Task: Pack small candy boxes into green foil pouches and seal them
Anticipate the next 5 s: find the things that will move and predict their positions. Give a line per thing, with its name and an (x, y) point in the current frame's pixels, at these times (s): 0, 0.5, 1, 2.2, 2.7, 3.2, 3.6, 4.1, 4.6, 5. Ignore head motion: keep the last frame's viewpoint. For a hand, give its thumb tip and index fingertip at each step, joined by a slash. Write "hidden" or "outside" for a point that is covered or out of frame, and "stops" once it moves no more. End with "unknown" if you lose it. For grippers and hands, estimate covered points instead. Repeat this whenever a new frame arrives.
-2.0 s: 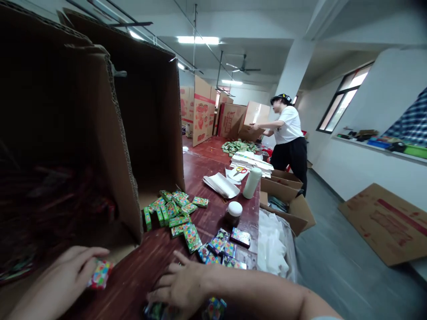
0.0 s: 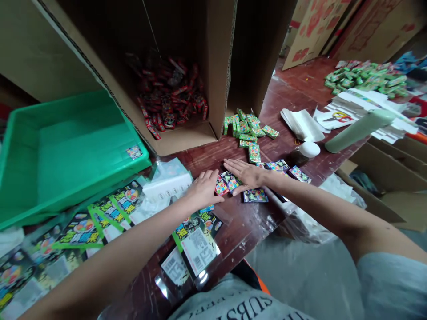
green and black foil pouch: (193, 242) (195, 242) (164, 297) (164, 287) (178, 269) (186, 263) (189, 259) (189, 253) (183, 255) (190, 252)
blue candy box: (205, 199) (205, 199) (205, 199) (200, 255) (207, 249) (205, 250) hidden hidden hidden hidden
purple candy box: (230, 180) (227, 182) (229, 180) (214, 248) (215, 246) (215, 246) (212, 245) (211, 239) hidden hidden
red candy box: (220, 185) (218, 187) (218, 187) (218, 187) (218, 187) (218, 187) (218, 187) (218, 187) (220, 232) (212, 233)
green candy box: (242, 174) (242, 174) (242, 174) (242, 174) (242, 174) (242, 174) (242, 174) (231, 179) (233, 221) (221, 229)
left hand: (223, 201)/(218, 169) (195, 254)/(217, 236) (200, 250)/(196, 213) (173, 301)/(168, 255) (185, 282)/(183, 246) (196, 277)/(195, 241) (197, 270)/(195, 235) (194, 268)/(193, 234) (194, 267)/(186, 231) (202, 262)/(194, 231)
right hand: (235, 196)/(225, 165) (231, 203)/(214, 164) (236, 193)/(217, 167) (214, 278)/(191, 244) (209, 276)/(194, 240) (227, 257)/(207, 232) (223, 260)/(203, 227) (235, 194)/(218, 167) (238, 243)/(210, 223) (226, 251)/(200, 217)

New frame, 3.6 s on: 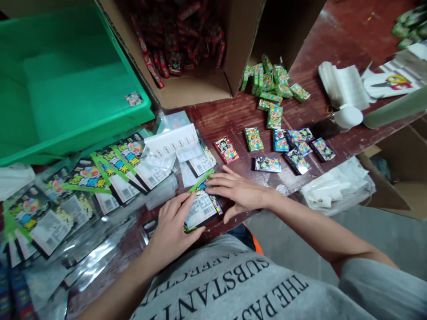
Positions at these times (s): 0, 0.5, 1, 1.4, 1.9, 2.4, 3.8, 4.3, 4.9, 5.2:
green and black foil pouch: (191, 213) (191, 208) (186, 209) (193, 207) (193, 205) (194, 207) (184, 208) (178, 198) stops
red candy box: (226, 149) (226, 149) (225, 193) (216, 193) hidden hidden hidden hidden hidden hidden
green candy box: (254, 139) (241, 143) (240, 185) (225, 191) (222, 190) hidden hidden hidden hidden hidden
white label sheet: (171, 144) (171, 144) (171, 144) (171, 144) (171, 144) (171, 144) (171, 144) (169, 141) (166, 140) (161, 138)
left hand: (198, 223)/(198, 193) (195, 221)/(196, 192) (196, 220)/(189, 188) (203, 217)/(197, 189) (204, 217)/(200, 187) (190, 191)/(175, 168) (173, 179)/(175, 178) (172, 164)/(171, 156) (150, 128)/(151, 130) (147, 128)/(150, 132)
right hand: (225, 218)/(207, 187) (243, 160)/(229, 127) (243, 205)/(216, 183) (228, 211)/(205, 177) (232, 202)/(208, 182) (205, 184)/(201, 169) (191, 176)/(192, 175) (183, 148)/(173, 128) (174, 122)/(181, 127) (177, 117)/(180, 120)

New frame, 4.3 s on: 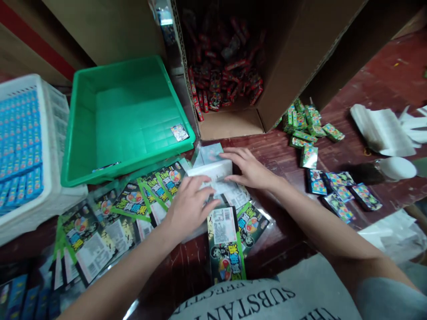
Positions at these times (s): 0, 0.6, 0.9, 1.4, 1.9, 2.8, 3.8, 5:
green and black foil pouch: (225, 243) (225, 243) (225, 243) (225, 243) (225, 243) (236, 262) (235, 267) (210, 248)
white label sheet: (211, 172) (213, 175) (210, 175) (208, 172) (211, 168) (239, 162) stops
left hand: (217, 199)/(216, 191) (206, 167)/(202, 166) (203, 166)/(199, 166) (200, 163)/(198, 164) (199, 175)/(185, 161) (230, 227)/(230, 225) (231, 233)/(231, 224) (201, 269)/(189, 229)
right hand: (227, 183)/(220, 164) (227, 162)/(229, 164) (232, 160)/(231, 161) (229, 151)/(229, 154) (231, 166)/(229, 138) (249, 224)/(261, 170) (239, 228)/(230, 186) (225, 241)/(246, 195)

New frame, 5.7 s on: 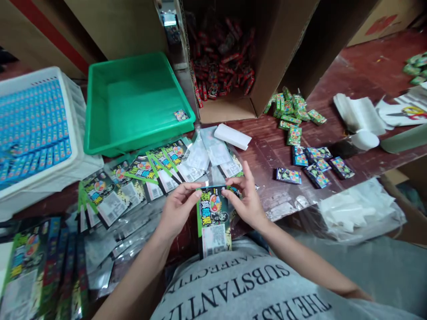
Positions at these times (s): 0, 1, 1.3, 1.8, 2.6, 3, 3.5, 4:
green and black foil pouch: (214, 220) (212, 223) (215, 224) (210, 227) outside outside stops
green and black foil pouch: (103, 196) (103, 196) (103, 196) (103, 196) (103, 196) (119, 211) (154, 227) (208, 216)
left hand: (202, 192)/(201, 188) (205, 198)/(204, 194) (211, 199)/(209, 197) (210, 198)/(210, 196) outside outside (142, 208)/(151, 206) (215, 195)/(213, 204)
right hand: (226, 191)/(245, 162) (222, 190)/(232, 156) (226, 190)/(225, 185) (219, 197)/(218, 195) (52, 230)/(48, 206) (126, 242)/(95, 226) (154, 269)/(139, 235) (218, 186)/(213, 174)

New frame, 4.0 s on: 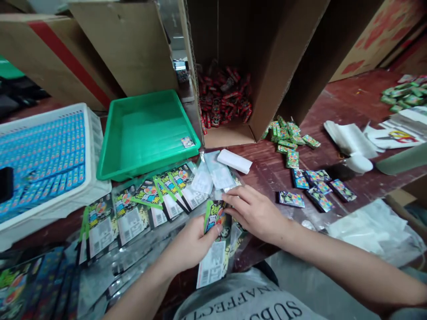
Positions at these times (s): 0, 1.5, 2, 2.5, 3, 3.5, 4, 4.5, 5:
green and black foil pouch: (216, 244) hidden (223, 226) (221, 226) (239, 218) (226, 212) (229, 216) (233, 217) (234, 216)
blue candy box: (300, 179) (298, 174) (280, 180) (280, 180) (280, 180) (273, 185) (257, 205) (255, 207) hidden
purple candy box: (291, 199) (291, 199) (289, 195) (289, 199) (292, 196) (285, 190) (267, 209) (265, 208) (262, 211)
right hand: (226, 213)/(221, 200) (297, 182)/(292, 161) (281, 197)/(304, 179) (302, 210)/(285, 191) (292, 206)/(289, 177) (274, 201)/(276, 170) (264, 222)/(252, 188) (271, 226)/(261, 189) (271, 222)/(257, 193)

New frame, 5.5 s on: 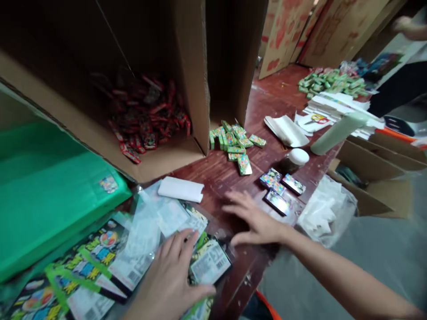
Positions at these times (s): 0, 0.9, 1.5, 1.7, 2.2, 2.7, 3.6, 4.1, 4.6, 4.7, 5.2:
green and black foil pouch: (199, 269) (195, 284) (195, 284) (195, 284) (195, 284) (195, 284) (212, 271) (214, 266) (205, 265) (206, 264) (192, 295)
green candy box: (244, 164) (263, 223) (277, 220) (274, 221) (273, 225) (268, 220) (250, 249) (241, 244) (227, 242) (228, 242) hidden
red candy box: hidden (224, 186) (242, 215) (254, 232) (248, 225) (255, 226) (240, 254) hidden hidden hidden hidden
left hand: (205, 264)/(200, 226) (226, 194)/(223, 168) (243, 218)/(245, 210) (257, 244)/(256, 234) (258, 231)/(245, 201) (243, 227)/(259, 205) (229, 285)/(222, 241) (232, 277)/(224, 238) (225, 270)/(208, 234) (226, 270)/(206, 233) (174, 271)/(167, 254)
right hand: (236, 241)/(227, 207) (254, 236)/(267, 219) (283, 208)/(276, 209) (279, 207)/(276, 210) (272, 239)/(266, 209) (269, 239)/(258, 208) (249, 276)/(223, 236) (254, 259)/(232, 229) (243, 259)/(214, 235) (242, 258)/(211, 234) (197, 257)/(195, 239)

